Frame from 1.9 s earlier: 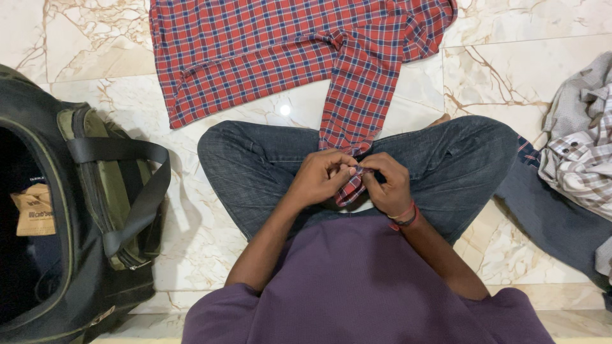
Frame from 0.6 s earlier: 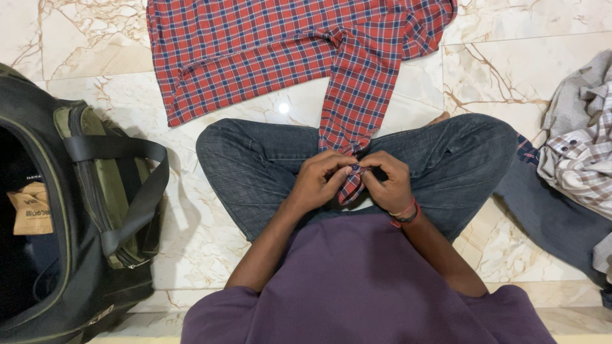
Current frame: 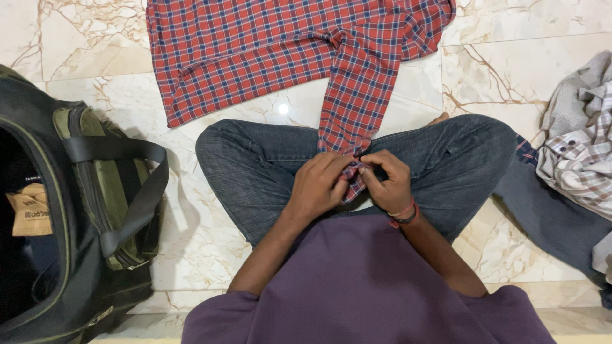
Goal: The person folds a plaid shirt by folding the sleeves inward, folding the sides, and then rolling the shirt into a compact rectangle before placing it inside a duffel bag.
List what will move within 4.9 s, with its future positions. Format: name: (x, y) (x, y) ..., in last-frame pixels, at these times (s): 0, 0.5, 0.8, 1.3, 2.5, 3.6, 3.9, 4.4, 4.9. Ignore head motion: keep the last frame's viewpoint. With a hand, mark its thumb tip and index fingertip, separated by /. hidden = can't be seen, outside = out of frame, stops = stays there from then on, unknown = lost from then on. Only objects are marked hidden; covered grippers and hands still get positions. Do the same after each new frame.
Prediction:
red plaid shirt: (298, 41) (300, 40) (299, 44) (301, 40) (318, 32) (279, 4) (282, 4) (284, 8) (283, 11)
left hand: (346, 175)/(351, 154) (322, 176)/(327, 160) (326, 211)/(332, 195) (351, 225)/(358, 178) outside (158, 64)/(161, 51) (159, 57)/(161, 42) (155, 65)/(157, 49) (152, 69)/(148, 61)
right hand: (362, 166)/(362, 158) (354, 201)/(349, 186) (350, 227)/(340, 216) (351, 208)/(350, 202) (325, 38)/(323, 2) (349, 45)/(354, 44) (363, 35)/(365, 26) (360, 49)/(361, 46) (379, 42)/(380, 38)

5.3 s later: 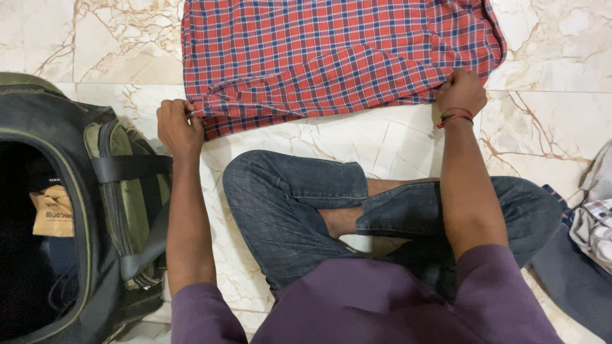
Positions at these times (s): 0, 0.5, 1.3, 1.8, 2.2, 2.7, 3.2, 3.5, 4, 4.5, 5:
left hand: (191, 115)/(189, 109) (164, 77)/(158, 78) (191, 117)/(182, 112) (212, 123)/(198, 124) (203, 116)/(194, 110) (217, 122)/(198, 101) (282, 91)/(270, 64) (306, 113)/(301, 82) (310, 104)/(305, 73) (308, 121)/(294, 68) (267, 129)/(231, 87)
right hand: (448, 87)/(450, 82) (446, 87)/(446, 85) (448, 82)/(446, 82) (416, 87)/(416, 79) (406, 95)/(402, 94) (403, 100)/(401, 98) (447, 74)/(456, 74) (460, 76)/(462, 80) (351, 65)/(366, 46) (326, 89)/(335, 64) (388, 73)/(409, 52)

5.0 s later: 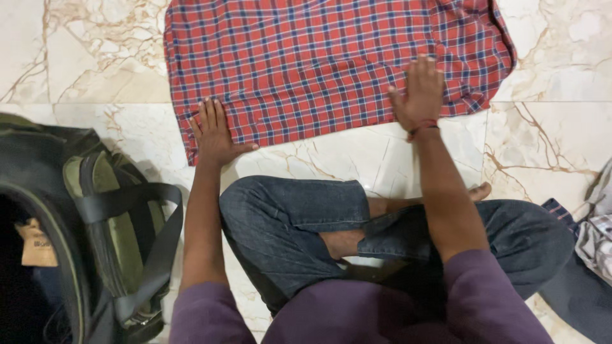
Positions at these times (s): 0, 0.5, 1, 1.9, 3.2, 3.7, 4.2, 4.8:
red plaid shirt: (330, 61) (330, 61) (330, 61) (326, 28) (328, 55) (333, 58) (342, 71) (337, 83)
left hand: (260, 150)/(217, 105) (259, 155)/(214, 111) (258, 167)/(220, 124) outside (236, 64)/(240, 49) (219, 59)/(217, 57) (205, 65)/(208, 64) (212, 90)/(214, 85)
right hand: (388, 89)/(411, 63) (400, 97)/(413, 71) (379, 117)/(382, 97) outside outside unknown

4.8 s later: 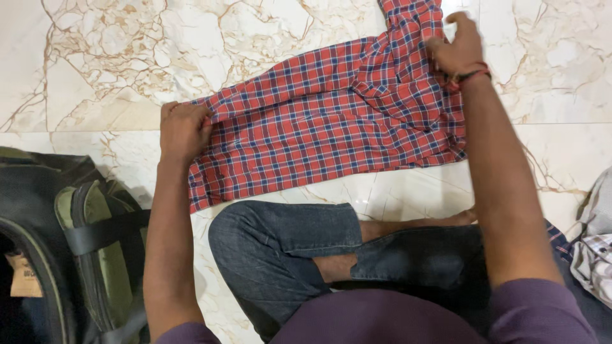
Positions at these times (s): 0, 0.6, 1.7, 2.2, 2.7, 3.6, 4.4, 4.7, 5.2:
red plaid shirt: (330, 117) (336, 115) (337, 107) (337, 117) (341, 127) (347, 148) (336, 134) stops
left hand: (207, 120)/(209, 115) (200, 114)/(201, 111) (196, 106)/(194, 102) (175, 100)/(171, 99) (170, 119)/(164, 121) (202, 190)/(197, 189) (186, 154)/(168, 153) (177, 158)/(170, 157) (181, 139)/(170, 143)
right hand: (425, 40)/(442, 30) (500, 25)/(506, 12) outside (585, 49)/(592, 48) (531, 127)/(537, 126) (515, 183)/(526, 184) (453, 74)/(457, 88) (473, 81)/(479, 87) (465, 78)/(495, 69)

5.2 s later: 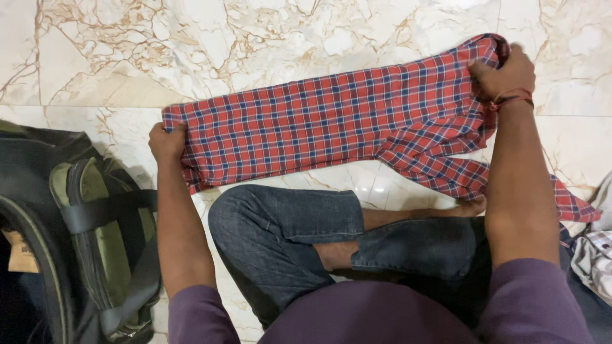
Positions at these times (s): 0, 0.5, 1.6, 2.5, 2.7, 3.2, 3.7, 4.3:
red plaid shirt: (339, 118) (346, 81) stops
left hand: (181, 123)/(169, 127) (191, 68)/(155, 54) (281, 121)/(272, 93) (256, 104)/(231, 72) (249, 102)/(222, 73) (221, 98)/(190, 79) (214, 95)/(180, 81) (326, 90)/(313, 52)
right hand: (481, 62)/(513, 52) (501, 7)/(500, 8) (314, 127)/(318, 108) (332, 82)/(346, 45) (362, 71)/(378, 37) (419, 58)/(444, 28) (439, 42)/(474, 20) (300, 73)/(312, 39)

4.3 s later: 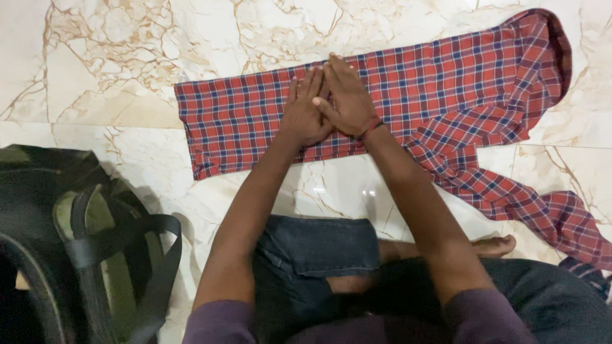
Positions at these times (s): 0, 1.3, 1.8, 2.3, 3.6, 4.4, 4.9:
red plaid shirt: (375, 97) (375, 97) (384, 121) (401, 143) (394, 151) (399, 151) (407, 157)
left hand: (341, 115)/(328, 75) (228, 164)/(203, 141) (287, 219)/(269, 185) outside/(454, 301) outside outside outside
right hand: (315, 99)/(328, 62) (561, 187)/(586, 155) (611, 240)/(608, 234) outside/(449, 331) outside outside outside

